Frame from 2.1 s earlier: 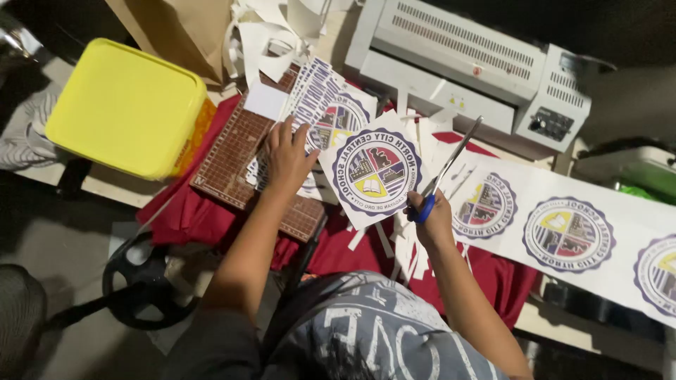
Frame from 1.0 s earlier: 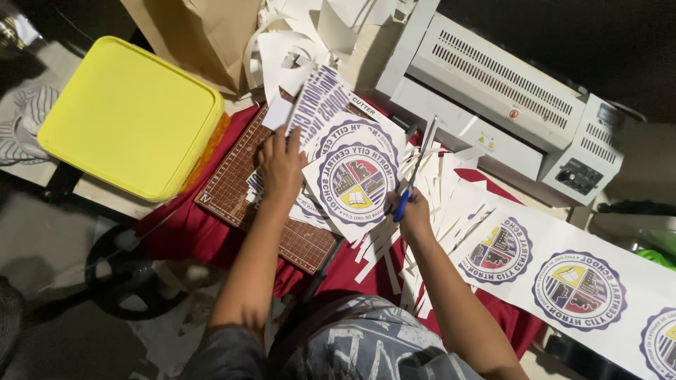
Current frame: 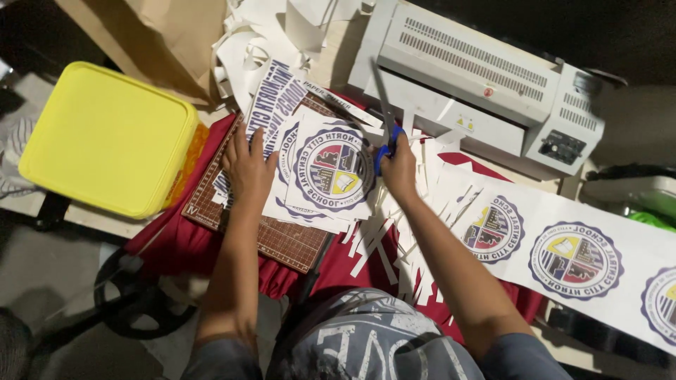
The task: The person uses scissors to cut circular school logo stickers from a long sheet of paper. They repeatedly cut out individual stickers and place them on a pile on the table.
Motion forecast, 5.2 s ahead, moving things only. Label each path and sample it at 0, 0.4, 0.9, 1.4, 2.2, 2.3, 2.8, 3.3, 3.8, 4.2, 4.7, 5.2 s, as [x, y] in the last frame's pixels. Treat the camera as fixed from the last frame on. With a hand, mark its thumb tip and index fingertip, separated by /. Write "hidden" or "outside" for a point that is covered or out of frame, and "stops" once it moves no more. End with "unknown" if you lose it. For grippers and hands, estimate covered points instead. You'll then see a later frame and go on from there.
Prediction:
blue-handled scissors: [389, 127] [382, 178] [436, 251] [530, 319] [565, 315] [573, 321] [557, 318] [550, 316] [535, 310] [465, 333] [455, 333] [458, 322]
square school logo cutout: [336, 169] [333, 174] [349, 183] [330, 188] stops
long sheet of printed school logos: [575, 260] [575, 260] [575, 260] [603, 282] [600, 272] [607, 275] [606, 275] [589, 269] [574, 273] [545, 264] [541, 263] [540, 260]
bunch of paper strips with blue lettering: [264, 121] [280, 128] [339, 180] stops
left hand: [278, 155]/[260, 130] [279, 162]/[269, 141] [322, 184]/[322, 160] [464, 291]/[478, 278] [436, 263]/[442, 240] [431, 260]/[436, 237] [455, 266]/[445, 269] [451, 263]/[453, 272] [420, 248]/[414, 243] [382, 232]/[383, 227] [380, 230]/[381, 226] [378, 228]/[379, 223]
right hand: [375, 148]/[392, 141] [370, 197]/[374, 191] [419, 261]/[424, 259] [503, 304]/[510, 307] [541, 297]/[544, 303] [551, 303]/[551, 303] [548, 305]/[541, 297] [536, 307]/[532, 299] [515, 306]/[510, 303] [464, 347]/[452, 340] [466, 344]/[439, 352] [474, 333]/[443, 341]

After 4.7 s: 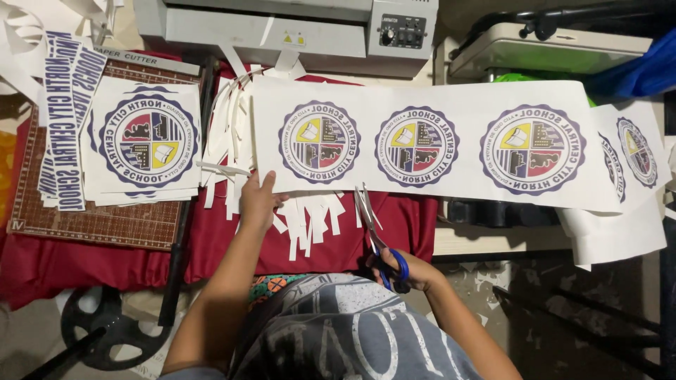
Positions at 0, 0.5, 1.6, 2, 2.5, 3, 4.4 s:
blue-handled scissors: [377, 243] [373, 231] [370, 224] [369, 228] [371, 212] [374, 205] [369, 200]
left hand: [273, 172]/[277, 168] [272, 171]/[275, 166] [272, 172]/[277, 166] [273, 173]/[277, 167] [276, 178]/[283, 171] [278, 184]/[286, 182] [270, 185]/[279, 180]
right hand: [386, 248]/[370, 264] [385, 235]/[369, 254] [377, 230]/[364, 248] [367, 236]/[366, 251] [372, 218]/[364, 233] [380, 207]/[364, 221] [378, 204]/[363, 221]

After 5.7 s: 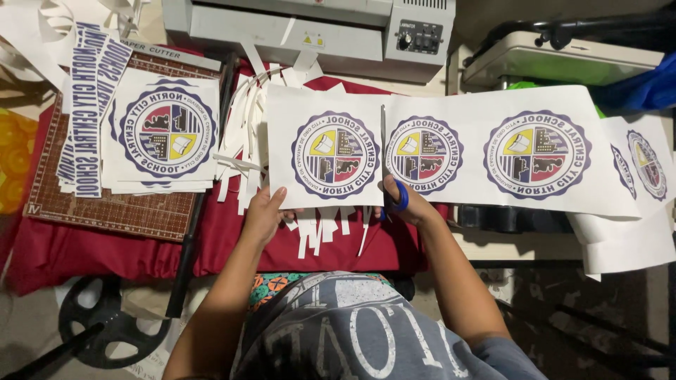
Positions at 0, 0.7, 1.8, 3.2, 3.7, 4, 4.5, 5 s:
blue-handled scissors: [388, 182] [389, 176] [416, 145] [365, 225] [362, 216] [361, 207] [357, 210] [366, 196]
square school logo cutout: hidden hidden [334, 192] [286, 126] [275, 121] [289, 127] [295, 131] [314, 135]
long sheet of printed school logos: [424, 154] [428, 155] [481, 151] stops
left hand: [283, 187]/[293, 186] [284, 187]/[293, 184] [270, 190]/[278, 190] [227, 135]/[233, 137] [215, 133]/[221, 136] [230, 137]/[235, 140] [237, 137]/[241, 138] [258, 130]/[261, 127]
right hand: [389, 175]/[376, 194] [385, 169]/[373, 187] [395, 162]/[393, 160] [373, 248]/[354, 236] [376, 245]/[350, 231] [369, 236]/[350, 225] [356, 231]/[353, 234] [371, 214]/[354, 220]

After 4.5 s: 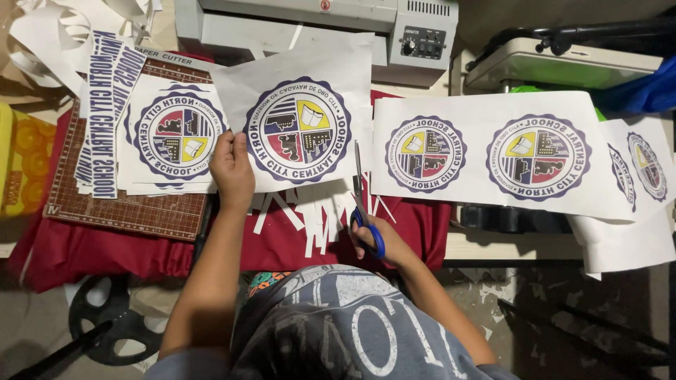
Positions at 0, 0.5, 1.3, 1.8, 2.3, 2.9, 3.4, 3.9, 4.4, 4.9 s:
blue-handled scissors: [359, 209] [369, 195] [381, 191] [382, 199] [386, 206] [392, 202] [385, 175] [396, 151] [394, 141] [381, 155]
square school logo cutout: [299, 131] [317, 135] [330, 142] [331, 147] [336, 159] [339, 166] [324, 176] [300, 188] [296, 120] [280, 99]
left hand: [242, 136]/[245, 137] [262, 130]/[265, 127] [278, 130]/[282, 126] [277, 134]/[281, 129] [285, 143]/[288, 136] [291, 150]/[293, 142] [281, 152]/[282, 147] [268, 146]/[276, 141] [298, 171]/[304, 168] [297, 141]/[304, 135]
right hand: [358, 230]/[355, 233] [373, 213]/[356, 218] [362, 200]/[360, 214] [361, 200]/[357, 206] [369, 195]/[362, 195] [374, 189]/[367, 184] [380, 178]/[365, 188] [375, 165]/[380, 162] [368, 149]/[375, 147] [362, 170]/[363, 168]

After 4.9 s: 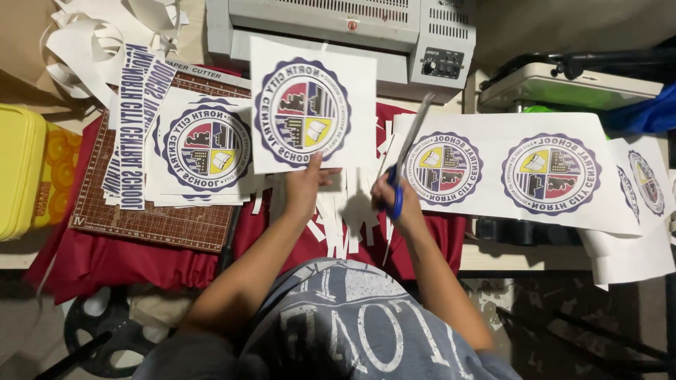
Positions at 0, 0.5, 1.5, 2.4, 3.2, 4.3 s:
blue-handled scissors: [398, 171] [365, 217] [369, 208] [382, 193] [392, 186] [378, 195]
square school logo cutout: [304, 115] [301, 118] [322, 127] [335, 135] [345, 143] [316, 107]
left hand: [319, 155]/[324, 149] [322, 159]/[330, 155] [333, 169]/[339, 167] [343, 178]/[347, 171] [348, 185]/[352, 179] [281, 125]/[286, 124]
right hand: [380, 184]/[381, 183] [371, 244]/[351, 232] [371, 226]/[356, 231] [373, 201]/[364, 211] [390, 177]/[370, 188] [383, 216]/[367, 213]

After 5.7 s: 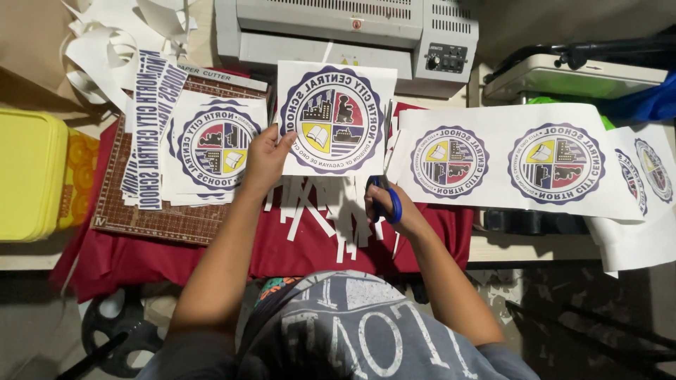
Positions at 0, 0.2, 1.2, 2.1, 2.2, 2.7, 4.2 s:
blue-handled scissors: [383, 179] [385, 178] [392, 191] [404, 162] [405, 158] [392, 147] [468, 195]
square school logo cutout: [333, 122] [335, 121] [341, 146] [338, 155] [345, 156] [336, 182] [214, 162]
left hand: [294, 134]/[299, 133] [296, 133]/[301, 131] [304, 154]/[308, 156] [295, 153]/[309, 157] [298, 158]/[311, 160] [293, 162]/[292, 149] [409, 205]/[420, 180]
right hand: [372, 187]/[370, 199] [370, 185]/[370, 196] [374, 184]/[368, 186] [385, 178]/[383, 175] [382, 177]/[386, 173] [376, 175]/[380, 165] [445, 200]/[458, 201]

